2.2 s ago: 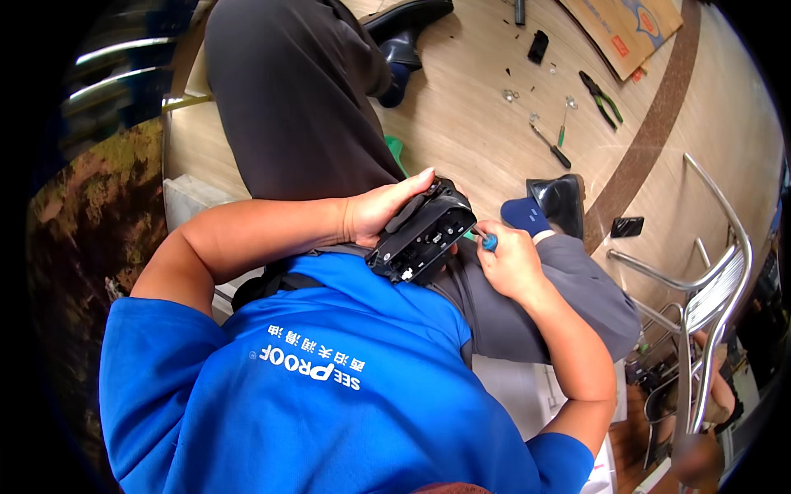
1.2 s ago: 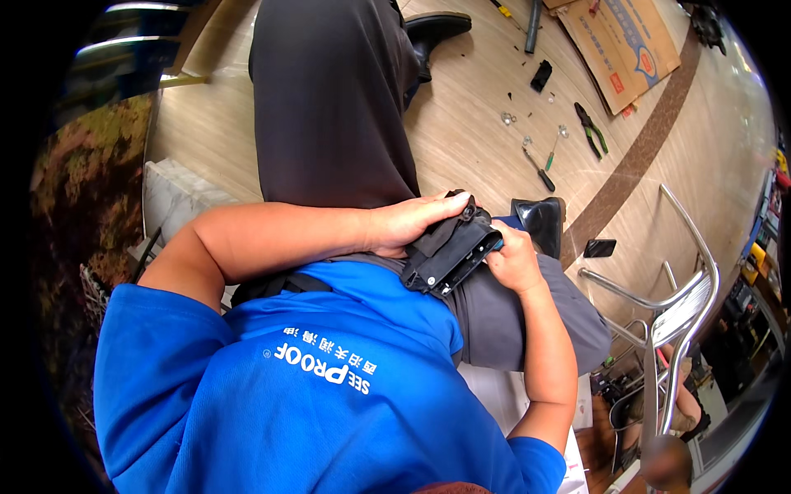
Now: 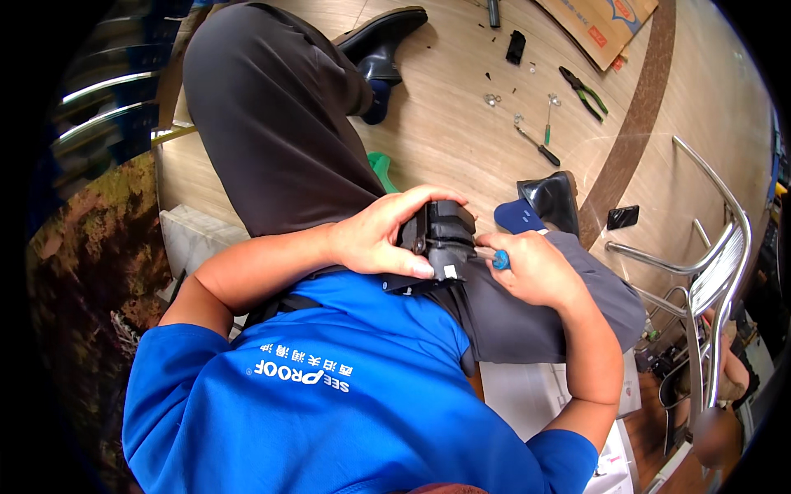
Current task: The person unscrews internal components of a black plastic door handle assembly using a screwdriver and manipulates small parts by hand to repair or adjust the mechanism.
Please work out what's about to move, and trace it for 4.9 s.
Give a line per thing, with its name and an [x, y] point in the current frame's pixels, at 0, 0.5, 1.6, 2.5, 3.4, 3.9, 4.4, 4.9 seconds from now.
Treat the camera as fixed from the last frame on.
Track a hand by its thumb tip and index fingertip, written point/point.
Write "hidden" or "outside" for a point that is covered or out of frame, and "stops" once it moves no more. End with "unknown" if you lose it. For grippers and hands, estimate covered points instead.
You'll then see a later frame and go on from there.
black plastic door handle assembly: [440, 241] [439, 236] [445, 294] [439, 258] [441, 257] [450, 256] stops
blue-handled screwdriver: [498, 259] [498, 248] [507, 295] [500, 265] [563, 251] [584, 287] [565, 273] [547, 254]
left hand: [431, 274]/[464, 198] [434, 271]/[459, 194] [428, 336]/[474, 270] [434, 294]/[464, 222] [434, 305]/[467, 222] [450, 301]/[475, 225] stops
right hand: [495, 265]/[483, 244] [498, 239]/[494, 219] [517, 290]/[509, 282] [505, 273]/[501, 261] [565, 279]/[568, 234] [619, 319]/[642, 286] [610, 288]/[632, 263] [590, 248]/[611, 227]

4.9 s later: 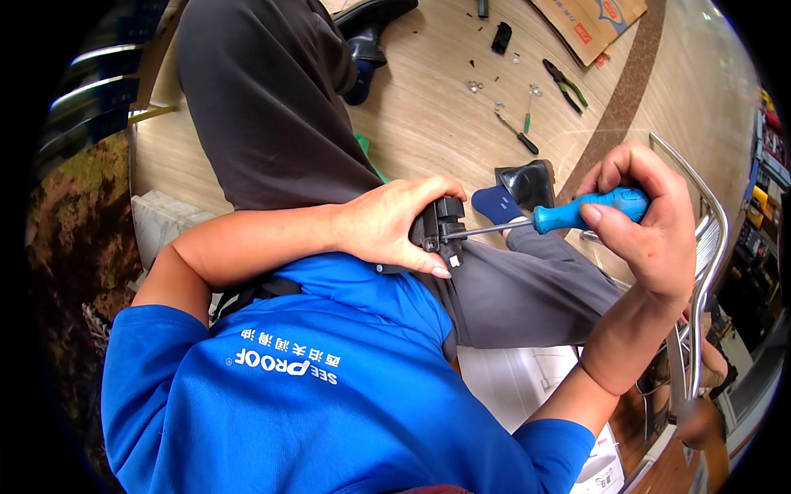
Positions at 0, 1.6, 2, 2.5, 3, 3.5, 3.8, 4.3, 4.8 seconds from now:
black plastic door handle assembly: [440, 230] [414, 230] [416, 230] [416, 227] [417, 226] [411, 224] [413, 183] [518, 126] [512, 125]
blue-handled screwdriver: [544, 220] [527, 143] [515, 143] [513, 147] [522, 141] [503, 135] [597, 148] [617, 303] [579, 287]
left hand: [440, 276]/[464, 201] [445, 171]/[458, 183] [445, 173]/[457, 186] [446, 164]/[455, 185] [445, 165]/[457, 182] [436, 158]/[452, 177] [408, 99]/[445, 129] [508, 43]/[554, 74] [503, 54]/[546, 83]
right hand: [588, 212]/[606, 194] [585, 76]/[575, 79] [566, 63]/[555, 74] [576, 74]/[558, 82] [584, 73]/[564, 78] [566, 65]/[546, 72] [682, 116]/[664, 115] [592, 281]/[600, 268] [521, 439]/[524, 397]

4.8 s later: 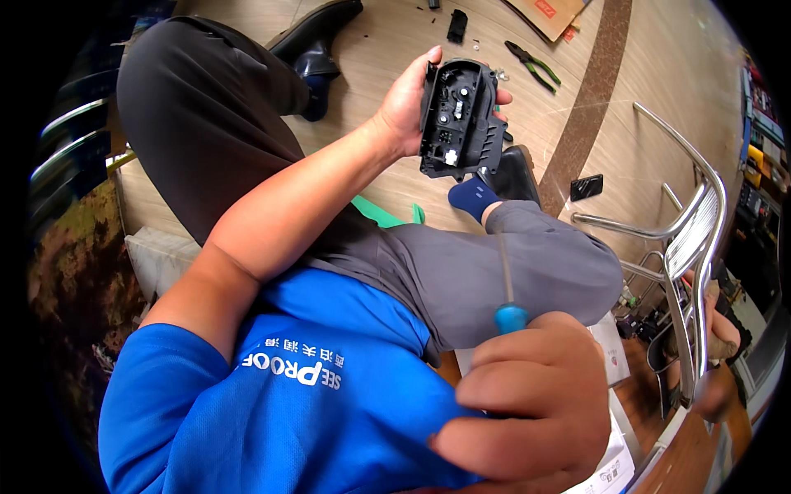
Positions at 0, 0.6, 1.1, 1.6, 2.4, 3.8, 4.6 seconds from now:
black plastic door handle assembly: [460, 120] [461, 121] [467, 128] [468, 136] [473, 134] [457, 145] [457, 146]
blue-handled screwdriver: [510, 315] [576, 242] [534, 186] [508, 175] [511, 166] [488, 178] hidden
left hand: [438, 45]/[492, 68] [442, 46]/[497, 67] [452, 55]/[505, 78] [464, 67]/[501, 89] [466, 67]/[500, 88] [464, 83]/[495, 111] [467, 85]/[500, 107]
right hand: [437, 475]/[431, 439] [573, 245]/[604, 189] [486, 177]/[525, 116] [455, 199]/[519, 90] [461, 184]/[529, 80] [440, 195]/[499, 93] [446, 193]/[463, 128]

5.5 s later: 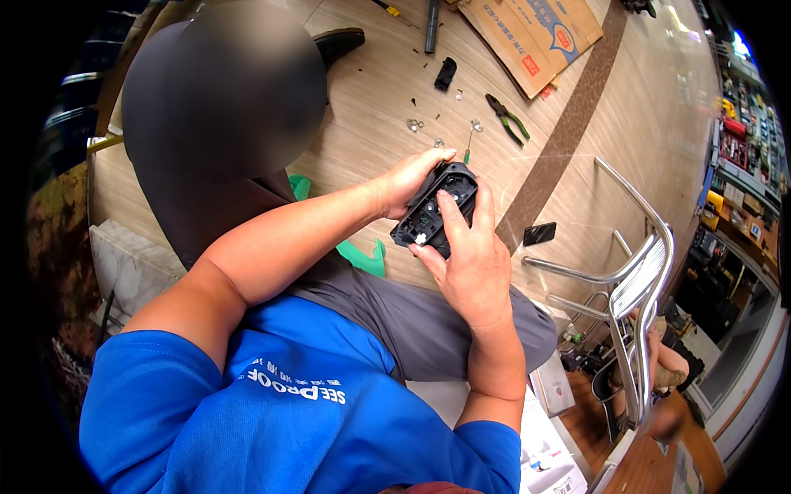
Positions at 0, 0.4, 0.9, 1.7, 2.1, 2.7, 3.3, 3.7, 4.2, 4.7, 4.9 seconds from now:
black plastic door handle assembly: [433, 207] [433, 209] [433, 209] [433, 212] [432, 214] [432, 215] [434, 214] [433, 212] [435, 219] [430, 230] [430, 229]
blue-handled screwdriver: hidden hidden hidden hidden hidden hidden [457, 248] [456, 248] [478, 223] [473, 220] [472, 215]
left hand: [452, 152]/[476, 178] [454, 155]/[476, 181] [453, 154]/[475, 180] [456, 156]/[477, 182] [452, 161]/[470, 185] [454, 161]/[470, 185] [453, 161]/[476, 186] [452, 162]/[476, 188] [453, 165]/[471, 188] [454, 178]/[470, 201] [452, 177]/[465, 199]
right hand: [422, 250]/[444, 195] [424, 251]/[444, 198] [421, 252]/[444, 197] [422, 250]/[446, 195] [419, 254]/[444, 200] [420, 254]/[446, 205] [419, 251]/[467, 191] [418, 254]/[466, 190] [456, 213]/[476, 188] [449, 219]/[470, 198] [449, 218]/[467, 197]

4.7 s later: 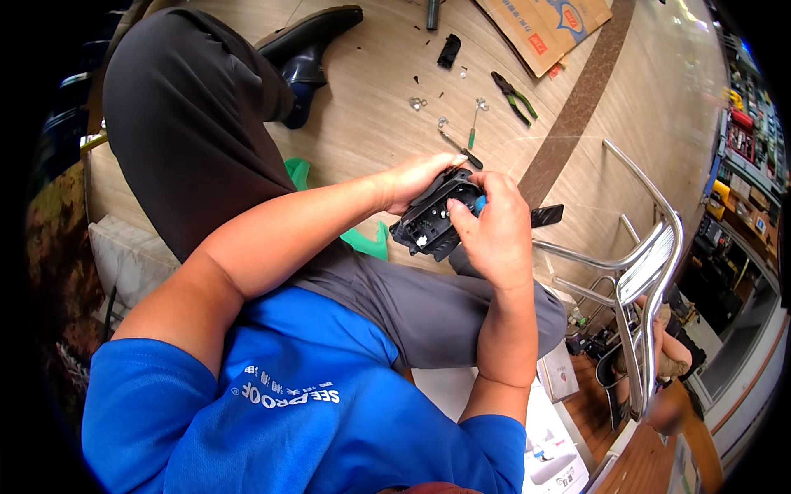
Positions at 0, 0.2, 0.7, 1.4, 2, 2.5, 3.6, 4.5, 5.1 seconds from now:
black plastic door handle assembly: [434, 214] [435, 212] [430, 210] [428, 213] [433, 213] [431, 213] [453, 129] [446, 105] [439, 108]
blue-handled screwdriver: [480, 204] [479, 198] [476, 190] [485, 194] [490, 197] [491, 197] [553, 211] [534, 214] [500, 192]
left hand: [460, 159]/[476, 182] [457, 157]/[471, 180] [449, 157]/[461, 180] [462, 154]/[477, 186] [461, 156]/[478, 186] [461, 156]/[481, 184] [424, 81]/[461, 101] [413, 59]/[449, 78] [433, 78]/[415, 78]
right hand: [454, 202]/[477, 180] [454, 201]/[474, 179] [451, 194]/[466, 176] [457, 183]/[468, 172] [462, 187]/[469, 174] [462, 187]/[468, 173] [601, 204]/[599, 196] [558, 263]/[582, 259] [499, 227]/[516, 207]

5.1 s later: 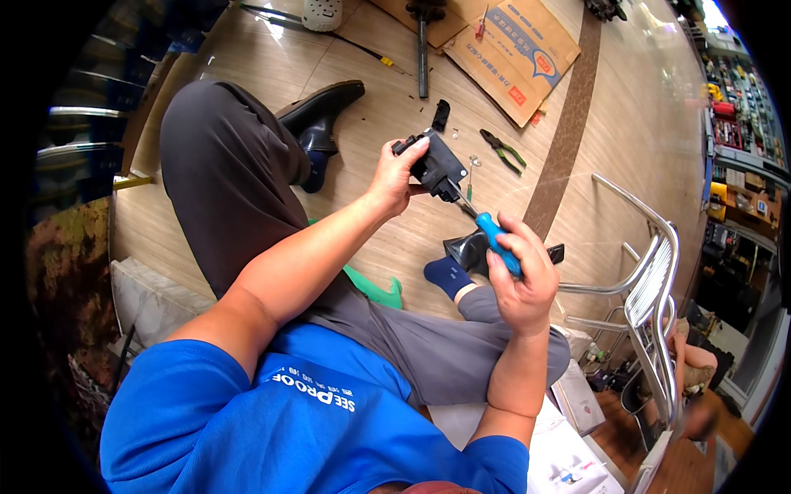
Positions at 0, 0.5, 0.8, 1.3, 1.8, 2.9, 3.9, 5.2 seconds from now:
black plastic door handle assembly: [435, 165] [410, 168] [396, 174] [399, 180] [402, 179] stops
blue-handled screwdriver: [487, 224] [441, 214] [425, 213] [421, 219] [425, 213] [421, 209] [412, 208] [413, 213]
left hand: [427, 140]/[412, 142] [405, 153]/[390, 148] [387, 162]/[380, 157] [398, 185]/[384, 170] [398, 187]/[387, 169] [399, 177]/[390, 168] stops
right hand: [491, 253]/[502, 233] [444, 228]/[448, 222] [425, 231]/[433, 221] [423, 233]/[428, 220] [426, 230]/[433, 219] [424, 222]/[431, 216] [409, 214]/[414, 215] [410, 222]/[413, 216]

